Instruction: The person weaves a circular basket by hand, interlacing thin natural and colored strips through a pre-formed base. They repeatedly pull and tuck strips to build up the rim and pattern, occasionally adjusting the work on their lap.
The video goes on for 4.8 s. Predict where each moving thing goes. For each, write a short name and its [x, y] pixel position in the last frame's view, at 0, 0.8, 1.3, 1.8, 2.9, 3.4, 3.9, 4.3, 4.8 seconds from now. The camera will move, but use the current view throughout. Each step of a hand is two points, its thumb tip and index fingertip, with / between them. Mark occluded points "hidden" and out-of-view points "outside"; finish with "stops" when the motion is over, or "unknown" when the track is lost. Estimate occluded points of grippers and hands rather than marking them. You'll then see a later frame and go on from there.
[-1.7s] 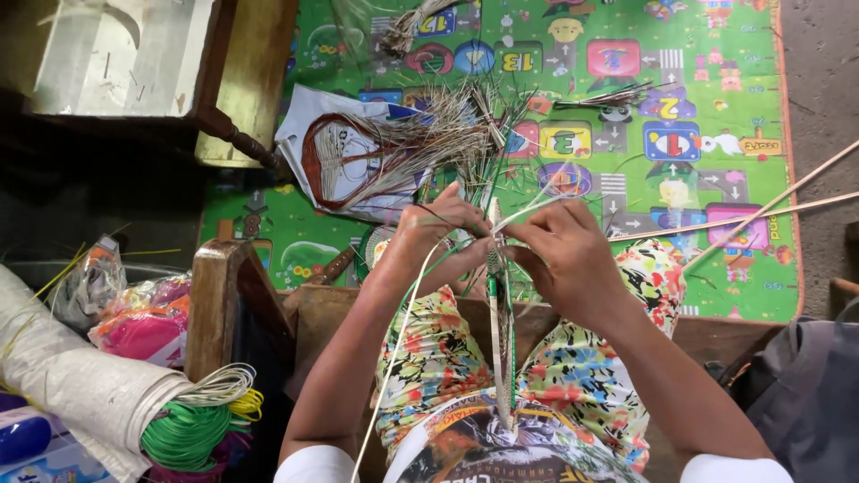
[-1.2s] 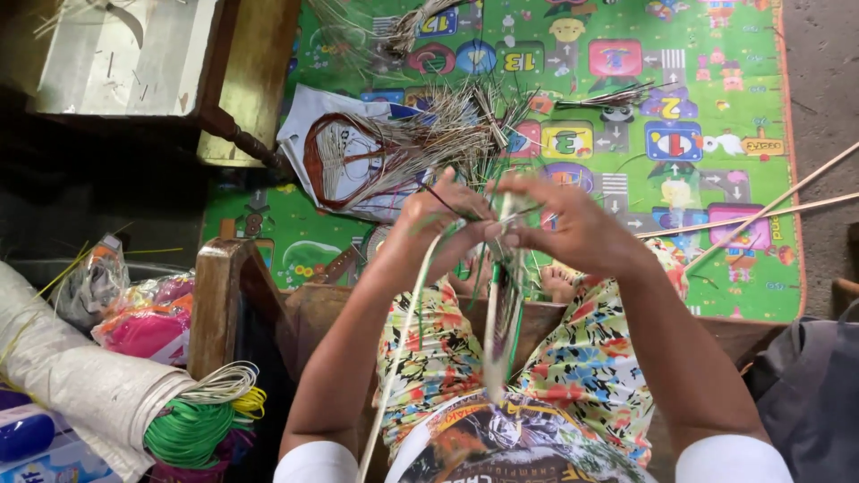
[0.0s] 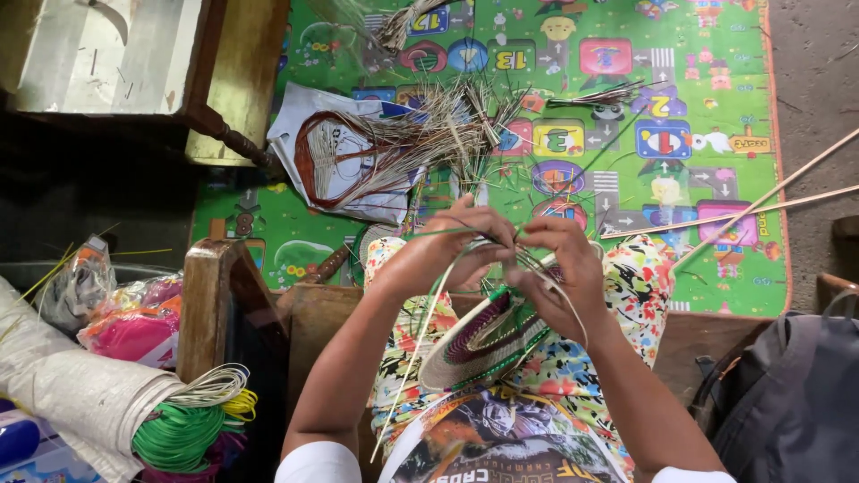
round woven basket with loose strips: [489, 335] [504, 336] [503, 336] [503, 334] [524, 316] [510, 329] stops
left hand: [511, 257]/[515, 252] [364, 188]/[383, 204] [487, 295]/[498, 287] [524, 266]/[510, 251] [517, 262]/[516, 269] [522, 257]/[521, 262] [526, 263]/[524, 265] stops
right hand: [508, 271]/[525, 240] [535, 247]/[535, 248] [535, 242]/[535, 245] [537, 240]/[537, 242] [704, 136]/[699, 144] [536, 269]/[535, 259] [535, 267]/[544, 279] [532, 278]/[542, 276] [526, 278]/[535, 273]

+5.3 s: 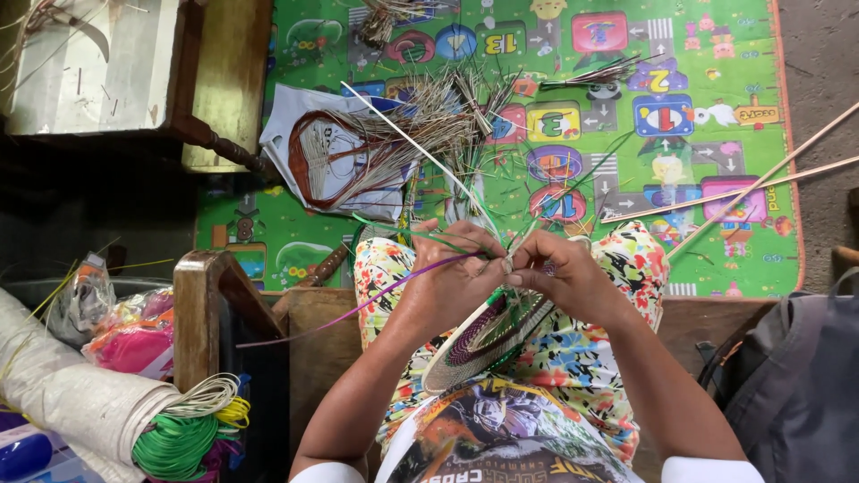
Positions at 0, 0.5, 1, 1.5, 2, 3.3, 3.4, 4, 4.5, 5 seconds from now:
round woven basket with loose strips: [491, 333] [493, 334] [498, 327] [501, 331] [505, 322] [492, 297] [493, 297] [513, 293] [505, 285] [497, 295]
left hand: [507, 262]/[505, 264] [513, 270]/[508, 266] [514, 254]/[509, 264] [515, 261]/[509, 267] [509, 251]/[508, 259] [491, 252]/[489, 255] [492, 250]/[489, 253] [491, 263]/[491, 270] [493, 265]/[494, 274] [489, 261]/[487, 279]
right hand: [508, 279]/[514, 271] [534, 273]/[532, 286] [526, 250]/[519, 238] [530, 271]/[531, 265] [555, 265]/[548, 264] [512, 234]/[511, 243] [509, 234]/[508, 245] [589, 202]/[607, 190] [504, 298]/[508, 303] [509, 261]/[503, 246]

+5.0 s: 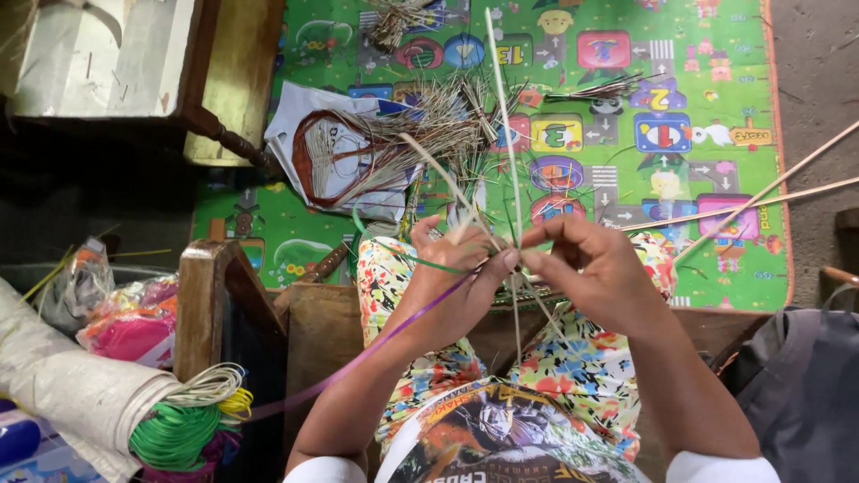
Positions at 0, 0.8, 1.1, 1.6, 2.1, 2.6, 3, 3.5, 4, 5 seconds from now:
left hand: [512, 254]/[507, 272] [508, 265]/[505, 281] [501, 274]/[493, 287] [491, 267]/[463, 291] [501, 271]/[483, 288] [514, 253]/[494, 284] [524, 253]/[505, 281] [516, 244]/[500, 265] [505, 236]/[505, 248] [507, 247]/[515, 246]
right hand: [530, 255]/[524, 240] [534, 256]/[532, 245] [553, 214]/[549, 213] [735, 302]/[642, 262] [738, 227]/[741, 227] [540, 276]/[546, 258] [540, 284]/[536, 286] [677, 236]/[693, 227] [530, 273]/[514, 250] [531, 267]/[526, 258]

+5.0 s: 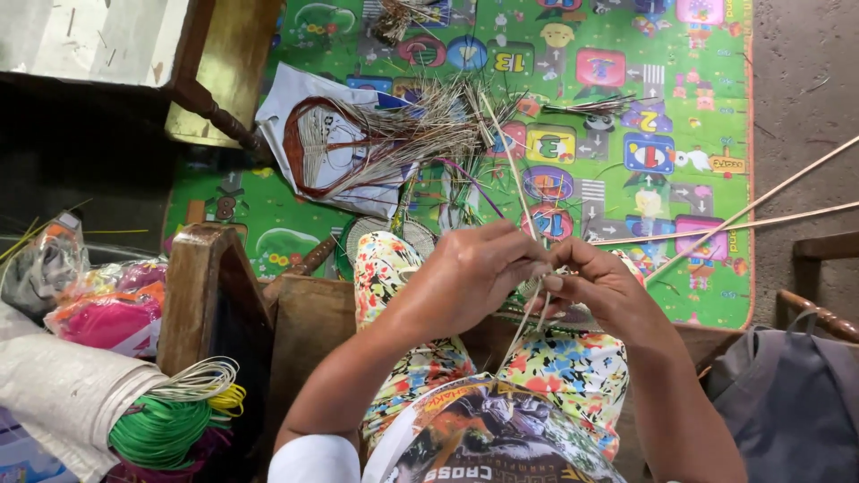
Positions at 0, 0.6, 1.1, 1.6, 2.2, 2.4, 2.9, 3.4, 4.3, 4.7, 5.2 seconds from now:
left hand: [536, 262]/[544, 261] [636, 254]/[645, 234] [546, 299]/[533, 253] [543, 284]/[543, 255] [545, 271]/[545, 268] [540, 272]/[544, 265] [548, 279]/[541, 273] [551, 276]/[536, 266] [554, 289]/[529, 260] [559, 286]/[541, 261] [551, 268]/[536, 283]
right hand: [545, 280]/[538, 270] [551, 274]/[534, 271] [560, 265]/[559, 270] [556, 263]/[555, 273] [558, 265]/[557, 273] [559, 265]/[559, 271] [556, 260]/[552, 268] [557, 259]/[551, 267] [559, 260]/[552, 272] stops

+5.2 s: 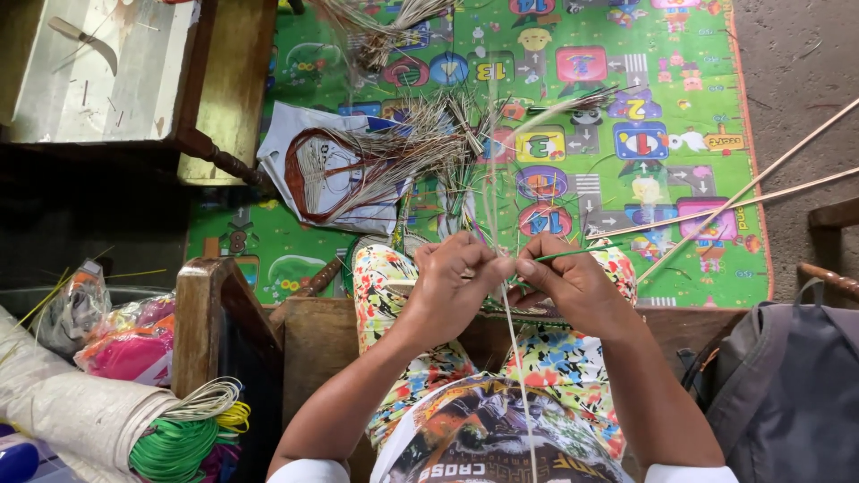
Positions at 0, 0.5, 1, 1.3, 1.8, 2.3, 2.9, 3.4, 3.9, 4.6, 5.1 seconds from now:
round woven basket with loose strips: [510, 305] [495, 298] [488, 305] [489, 308] [463, 306] [484, 304] [502, 305] stops
left hand: [511, 266]/[500, 281] [512, 294]/[497, 273] [487, 299]/[479, 286] [483, 307]/[479, 299] [487, 332]/[488, 334] [569, 255]/[589, 244] [514, 284]/[511, 283] [507, 282]/[504, 278] [510, 291]/[505, 291] [514, 294]/[511, 282] [511, 289]/[498, 290]
right hand: [523, 261]/[517, 272] [515, 288]/[519, 276] [515, 291]/[512, 280] [522, 297]/[520, 287] [531, 304]/[530, 281] [561, 305]/[547, 294] [521, 290]/[518, 296] [540, 282]/[537, 290] [533, 277]/[529, 284] [524, 278]/[524, 286] [521, 284]/[519, 292]

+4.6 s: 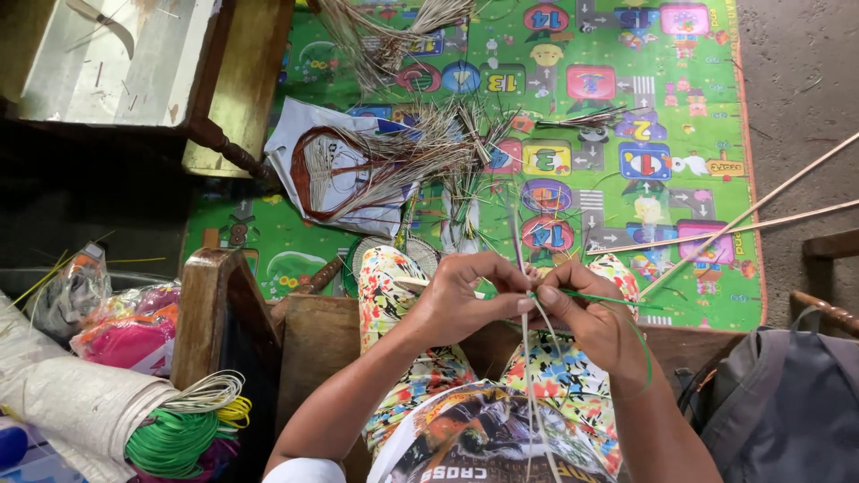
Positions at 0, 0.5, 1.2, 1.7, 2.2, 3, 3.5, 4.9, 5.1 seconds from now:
left hand: [532, 301]/[529, 290] [529, 296]/[515, 297] [522, 295]/[511, 301] [525, 311]/[522, 302] [532, 287]/[518, 297] [524, 299]/[481, 308] [531, 316]/[524, 321] [532, 288]/[527, 299] [531, 290]/[525, 301]
right hand: [539, 286]/[537, 294] [535, 292]/[532, 300] [537, 289]/[531, 295] [531, 290]/[531, 299] [535, 293]/[530, 303] [657, 378]/[658, 328] [518, 285]/[531, 285] [552, 283]/[558, 318] [542, 292]/[559, 317]

